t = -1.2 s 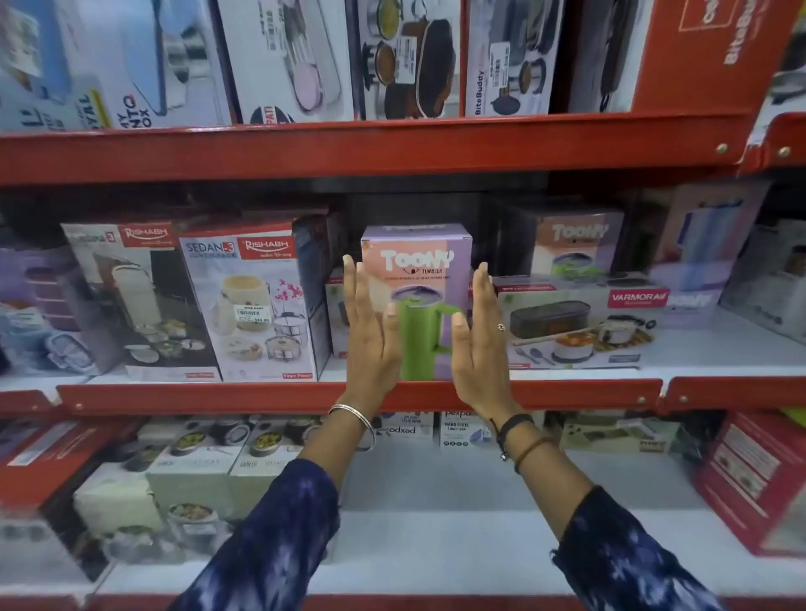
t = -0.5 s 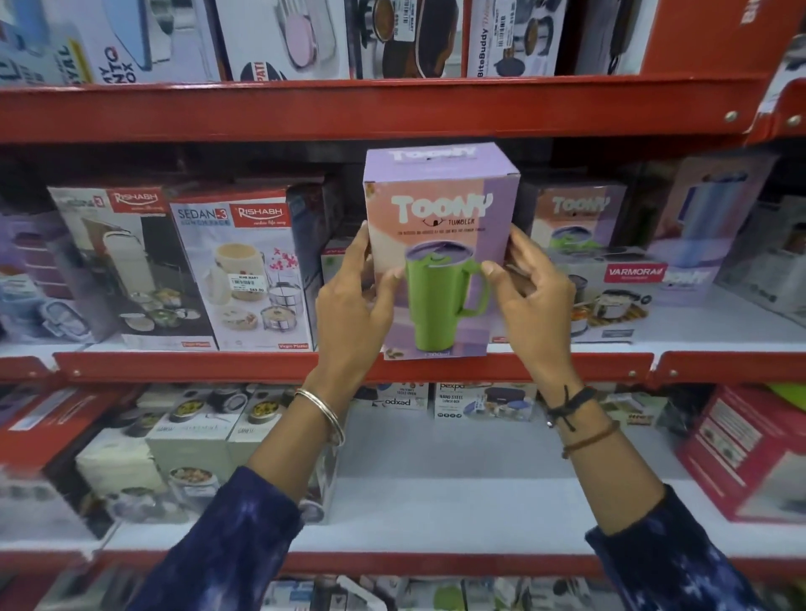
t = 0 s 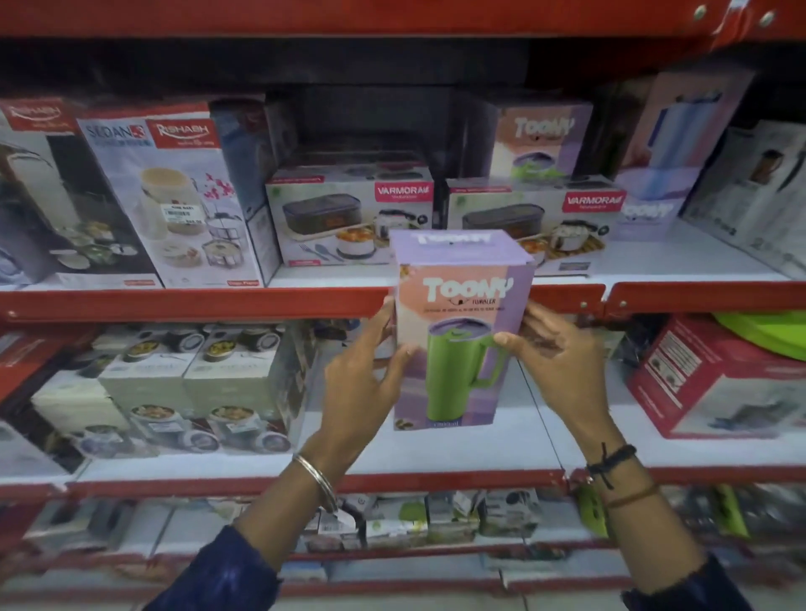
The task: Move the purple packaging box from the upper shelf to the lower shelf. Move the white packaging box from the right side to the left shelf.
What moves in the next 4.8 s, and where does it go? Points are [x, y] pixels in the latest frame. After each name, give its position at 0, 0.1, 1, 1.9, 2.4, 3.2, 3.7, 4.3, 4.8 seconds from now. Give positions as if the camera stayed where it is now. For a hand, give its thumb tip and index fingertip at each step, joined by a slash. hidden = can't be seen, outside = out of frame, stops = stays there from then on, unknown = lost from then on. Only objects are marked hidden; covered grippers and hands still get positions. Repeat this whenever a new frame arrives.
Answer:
purple Toony green tumbler box: [455, 331] [461, 354] [457, 400] stops
white Varmora lunch box carton: [535, 226] [535, 226] [535, 226] [534, 216] [470, 256] [397, 234] [347, 236] stops
left hand: [415, 346]/[390, 295] [420, 371]/[400, 320] [424, 412]/[414, 381] [444, 224]/[439, 208] [361, 253]/[355, 236] [313, 258]/[275, 223] [322, 263]/[290, 216] [319, 273]/[305, 246] [424, 403]/[387, 364]
right hand: [495, 338]/[515, 294] [497, 363]/[513, 322] [491, 411]/[498, 385] [628, 218]/[625, 206] [575, 258]/[581, 232] [486, 245]/[515, 210] [417, 255]/[439, 213] [417, 256]/[440, 199] [509, 382]/[524, 360]

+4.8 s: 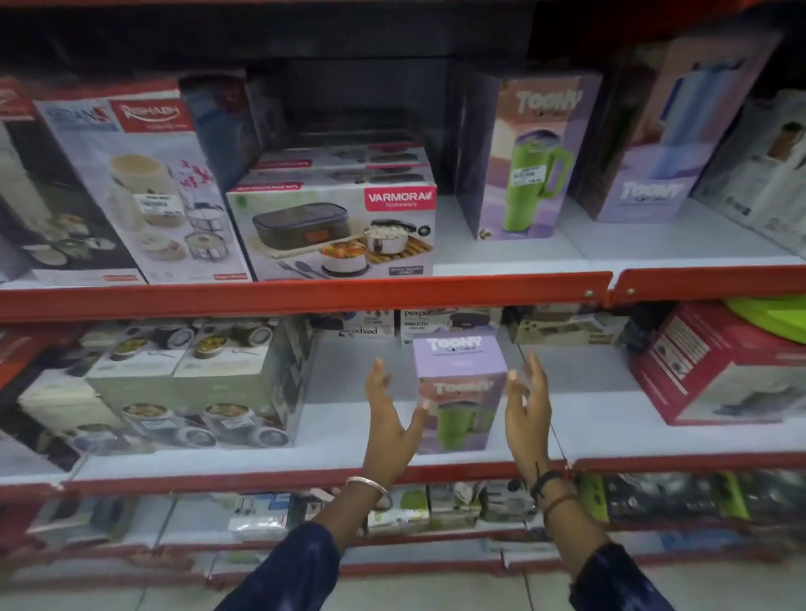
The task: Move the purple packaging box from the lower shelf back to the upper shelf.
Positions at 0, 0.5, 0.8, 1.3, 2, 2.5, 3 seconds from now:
purple Toony green tumbler box: [458, 394] [465, 387] [485, 345] [492, 355] [607, 139] [562, 183] [553, 184]
left hand: [424, 400]/[385, 360] [432, 415]/[421, 390] [426, 380]/[414, 349] [441, 355]/[428, 330] [529, 188]/[510, 141] [517, 197]/[501, 164] [521, 216]/[526, 160]
right hand: [511, 377]/[528, 353] [506, 413]/[501, 391] [532, 376]/[529, 353] [548, 347]/[542, 329] [626, 186]/[680, 133] [593, 202]/[622, 166] [579, 203]/[597, 146]

